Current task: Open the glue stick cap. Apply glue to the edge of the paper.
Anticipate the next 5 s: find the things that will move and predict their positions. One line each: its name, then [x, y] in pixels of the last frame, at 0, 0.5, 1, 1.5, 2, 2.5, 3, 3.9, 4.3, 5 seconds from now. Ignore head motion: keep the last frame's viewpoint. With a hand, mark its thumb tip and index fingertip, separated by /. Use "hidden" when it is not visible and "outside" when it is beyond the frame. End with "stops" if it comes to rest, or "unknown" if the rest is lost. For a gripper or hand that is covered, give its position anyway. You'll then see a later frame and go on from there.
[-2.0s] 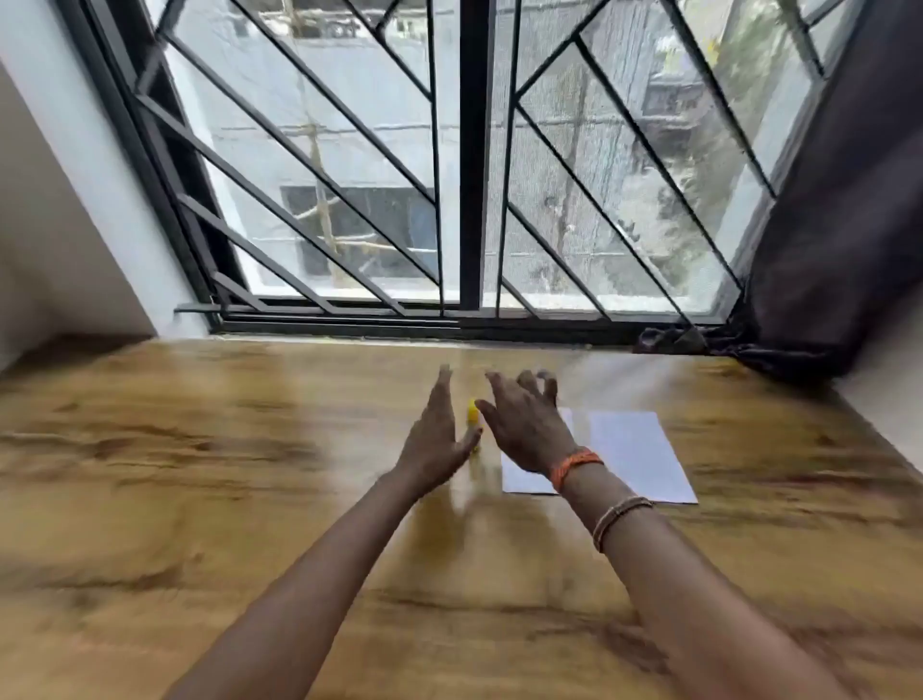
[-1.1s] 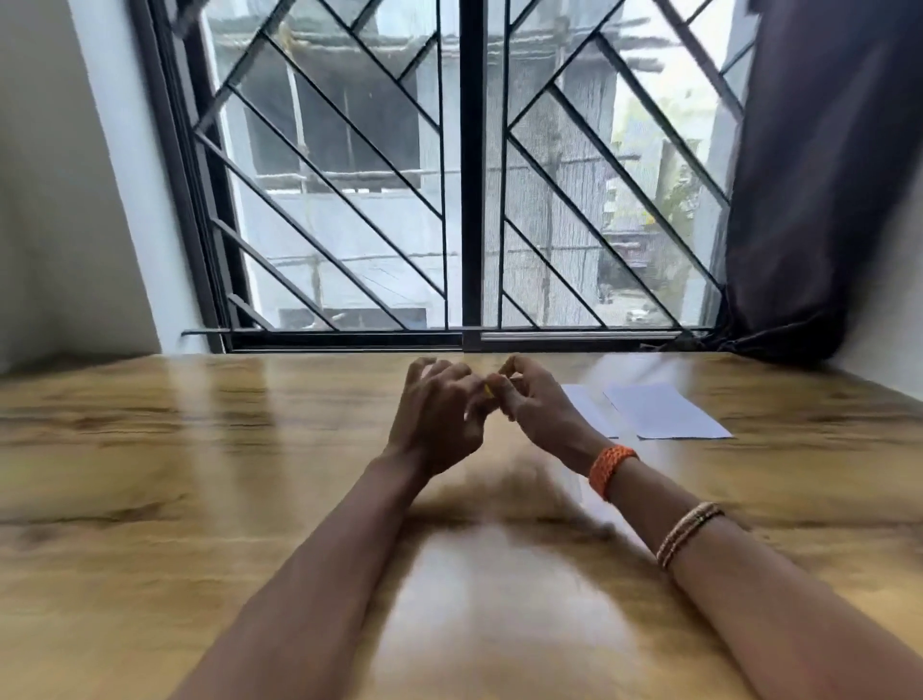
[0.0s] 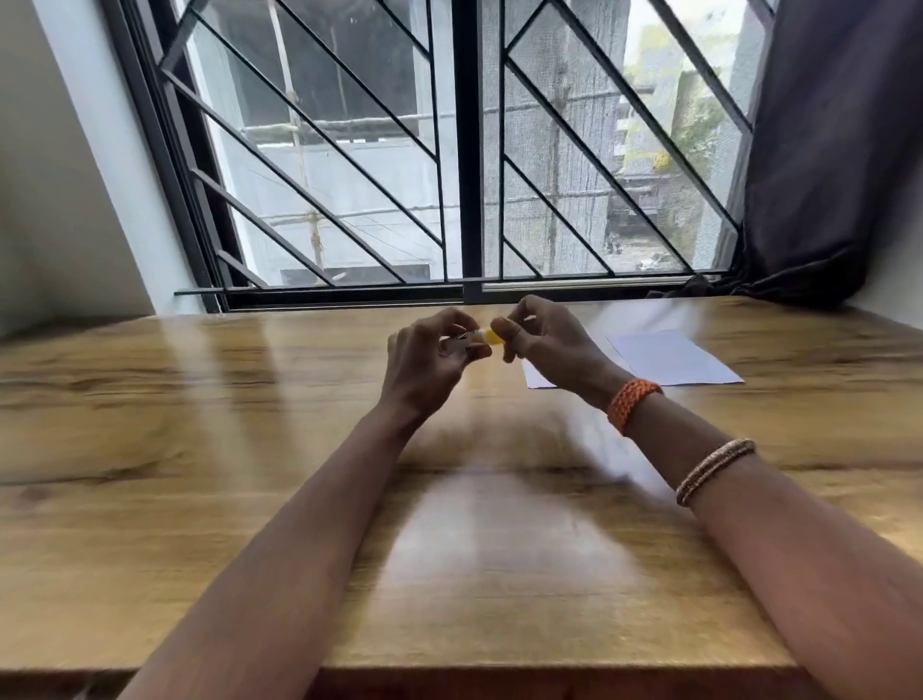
white glue stick with yellow base: [464, 342] [458, 341] [453, 355] [449, 349] [445, 357] [404, 353] [404, 358] [408, 319] [412, 317] [419, 300]
yellow glue stick cap: [492, 336] [486, 334] [478, 347] [478, 337] [474, 352] [457, 323] [434, 362] [427, 386] stops
left hand: [497, 341]/[482, 333] [481, 333]/[487, 320] [473, 345]/[479, 331] [463, 339]/[474, 326] [463, 349]/[472, 336] [416, 330]/[415, 352] [410, 319]/[408, 335] [393, 290]/[409, 313] [397, 288]/[413, 312] [399, 277]/[410, 290]
right hand: [482, 317]/[502, 332] [519, 323]/[478, 320] [520, 332]/[480, 327] [479, 356]/[479, 322] [481, 354]/[474, 346] [458, 332]/[446, 312] [428, 366]/[429, 354] [417, 341]/[428, 304] [432, 335]/[427, 314] [440, 303]/[436, 317]

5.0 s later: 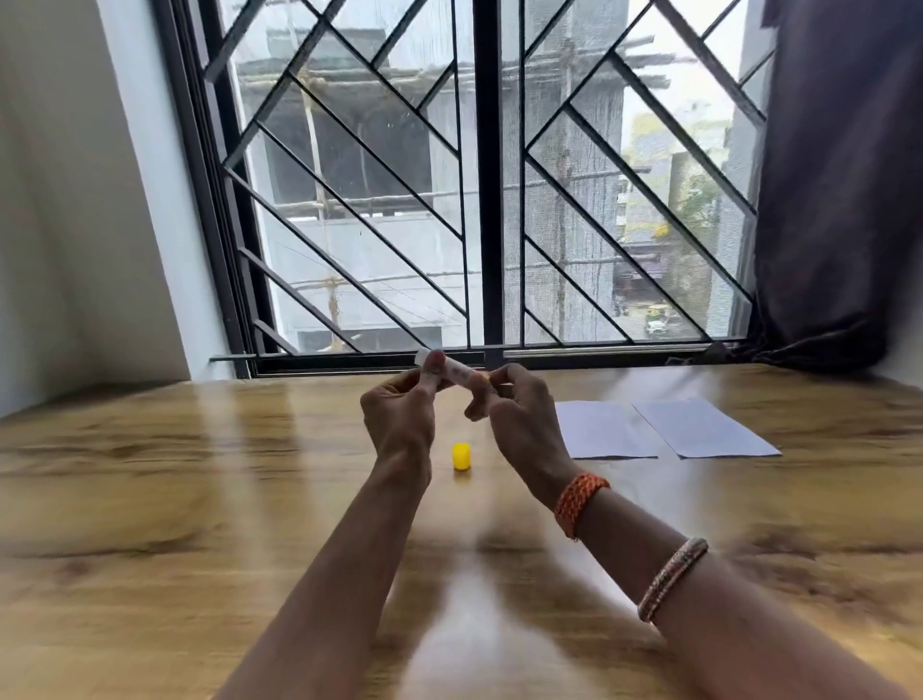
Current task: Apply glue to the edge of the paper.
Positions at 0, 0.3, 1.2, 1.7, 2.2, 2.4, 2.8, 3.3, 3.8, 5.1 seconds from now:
left hand: [439, 351]/[449, 364] [449, 356]/[455, 360] [443, 352]/[458, 359] [458, 357]/[481, 371] [439, 351]/[452, 375] [441, 350]/[450, 376] [440, 366]/[454, 369] [469, 368]/[474, 362] [475, 371]/[472, 366] [472, 363]/[474, 358]
right hand: [477, 376]/[473, 389] [478, 373]/[483, 377] [478, 392]/[488, 369] [492, 373]/[499, 383] [482, 392]/[474, 369] [493, 394]/[469, 372] [474, 398]/[476, 382] [489, 387]/[497, 369] [507, 375]/[498, 381] [501, 364]/[495, 393]

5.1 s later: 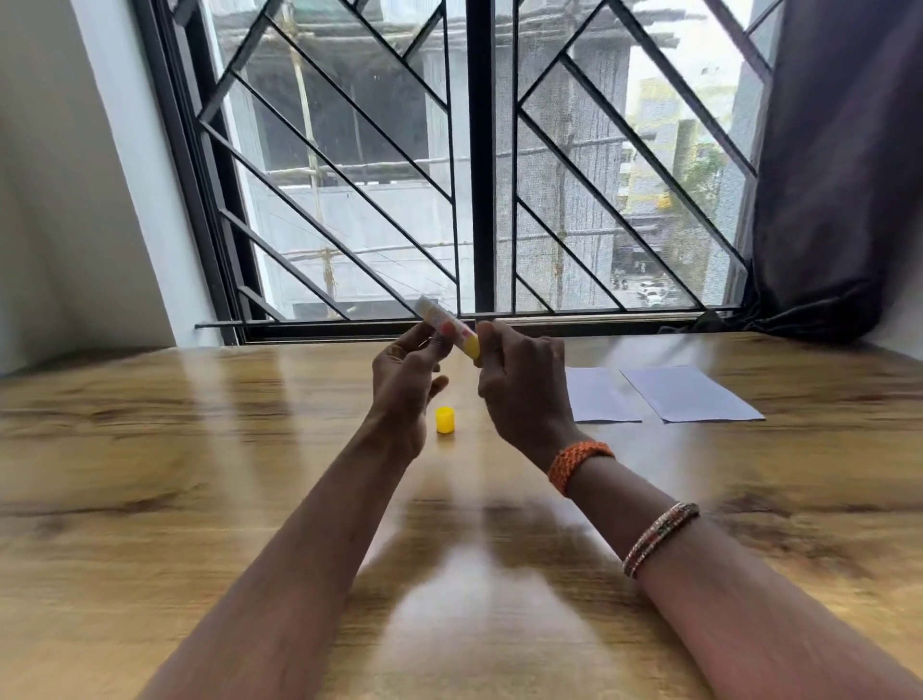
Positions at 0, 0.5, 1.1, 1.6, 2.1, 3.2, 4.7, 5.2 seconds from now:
white glue stick with yellow base: [451, 329] [449, 326] [446, 324] [439, 320] [446, 325] [429, 320] [452, 331] [648, 326]
left hand: [453, 324]/[456, 319] [440, 314]/[451, 326] [446, 325]/[453, 326] [438, 322]/[445, 320] [450, 326]/[458, 328] [429, 315]/[437, 318] [456, 327]/[454, 337] [563, 376]/[553, 367]
right hand: [481, 323]/[475, 353] [457, 342]/[477, 335] [466, 325]/[469, 348] [466, 345]/[472, 328] [471, 327]/[486, 324] [442, 359]/[463, 330] [459, 356]/[455, 311] [622, 310]/[621, 328]

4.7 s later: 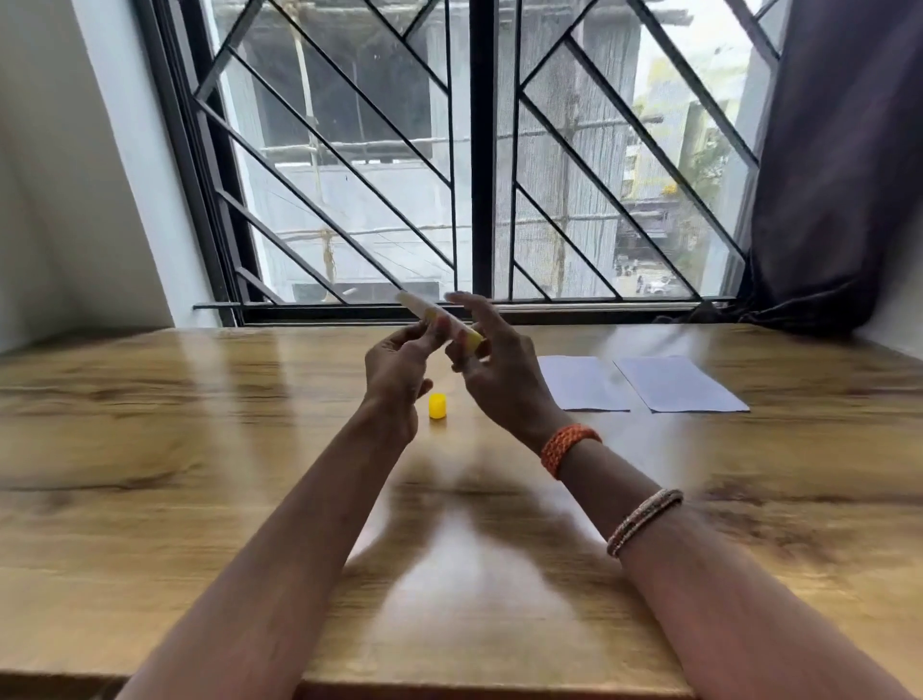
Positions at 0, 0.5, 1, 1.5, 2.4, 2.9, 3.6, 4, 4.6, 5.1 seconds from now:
white glue stick with yellow base: [444, 320] [639, 318] [653, 337] [612, 352] [560, 369] [547, 375] [533, 381] [540, 377] [556, 377] [544, 377]
white paper sheet: [578, 382] [578, 382] [570, 383] [580, 425] [575, 443] stops
left hand: [448, 316]/[446, 326] [554, 365]/[545, 356] [577, 380]/[544, 376] [560, 430]/[580, 412] [540, 460]/[535, 430] [521, 457]/[522, 440] [517, 449]/[525, 431] [513, 450]/[526, 430] [510, 452]/[525, 430] [515, 457]/[523, 422]
right hand: [451, 345]/[447, 300] [614, 302]/[613, 319] [631, 327]/[636, 338] [581, 354]/[588, 354] [541, 386]/[547, 381] [520, 391]/[525, 384] [516, 397]/[524, 393] [523, 392]/[536, 394] [543, 391]/[554, 393] [530, 391]/[549, 398]

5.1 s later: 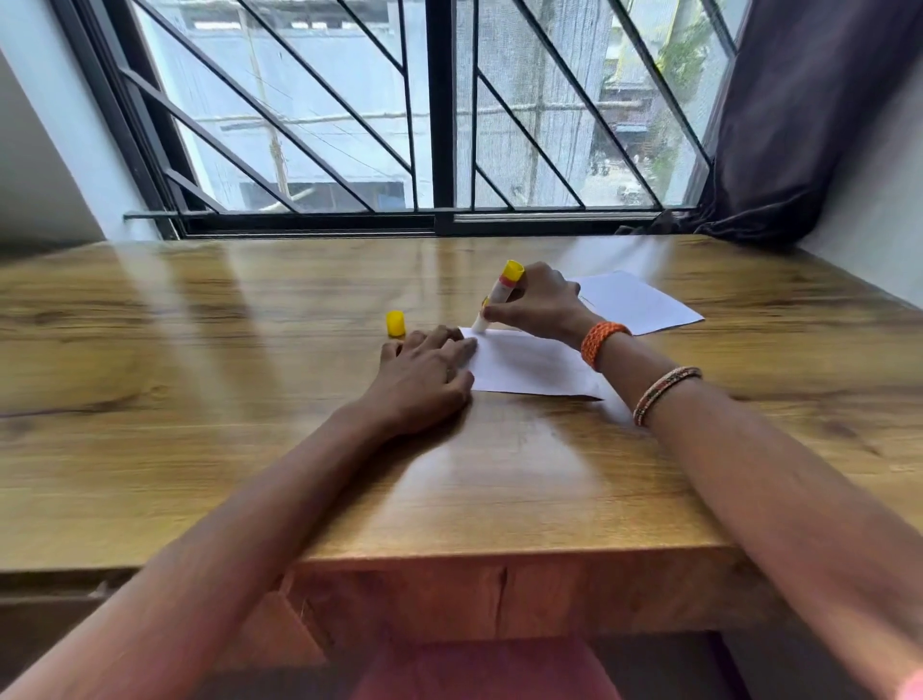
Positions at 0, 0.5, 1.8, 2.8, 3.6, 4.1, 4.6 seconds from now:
white glue stick with yellow base: [499, 294] [536, 296] [617, 305] [615, 308] [623, 320] [631, 342] [636, 356]
left hand: [467, 371]/[477, 338] [467, 371]/[475, 336] [466, 375]/[480, 334] [554, 360]/[569, 337] stops
right hand: [485, 309]/[503, 314] [521, 311]/[544, 316] [594, 323]/[603, 331] [596, 322]/[616, 326] [602, 336]/[610, 340] [615, 358]/[620, 363] [623, 374]/[620, 377]

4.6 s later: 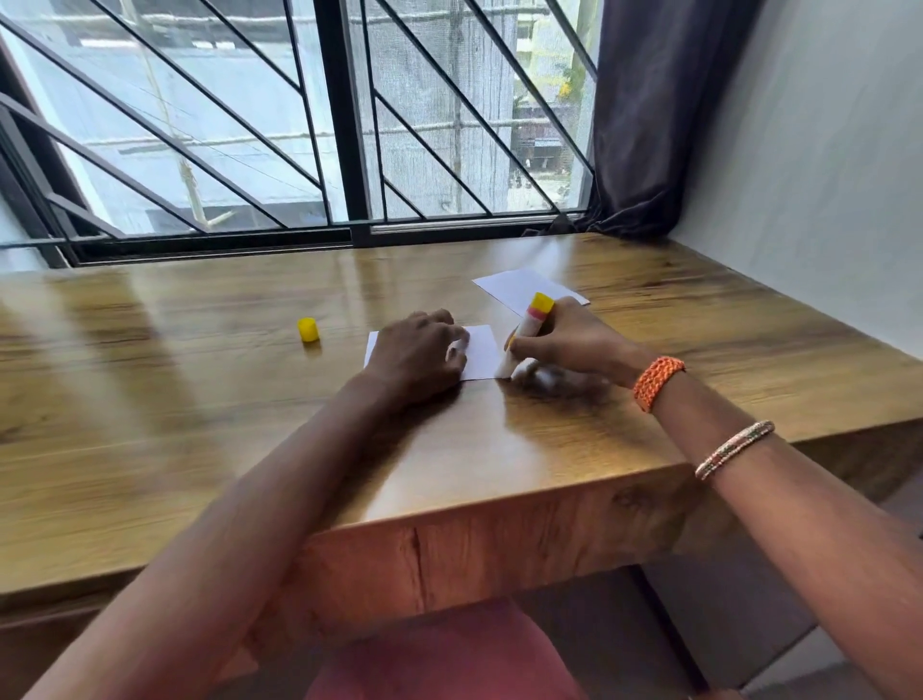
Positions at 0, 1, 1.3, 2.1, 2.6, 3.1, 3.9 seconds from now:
white glue stick with yellow base: [524, 335] [512, 274] [482, 292] [468, 295] [469, 297] [469, 297] [472, 307]
white paper sheet: [436, 354] [420, 343] [410, 364] [415, 373] stops
left hand: [460, 343]/[470, 332] [421, 317]/[405, 319] [389, 341]/[348, 297] [417, 349]/[435, 336] [419, 350]/[436, 329] stops
right hand: [513, 351]/[514, 355] [492, 282]/[490, 292] [472, 311]/[470, 303] [458, 310]/[458, 307] [459, 312]/[461, 310] [457, 311]/[460, 310] [460, 323]/[460, 324]

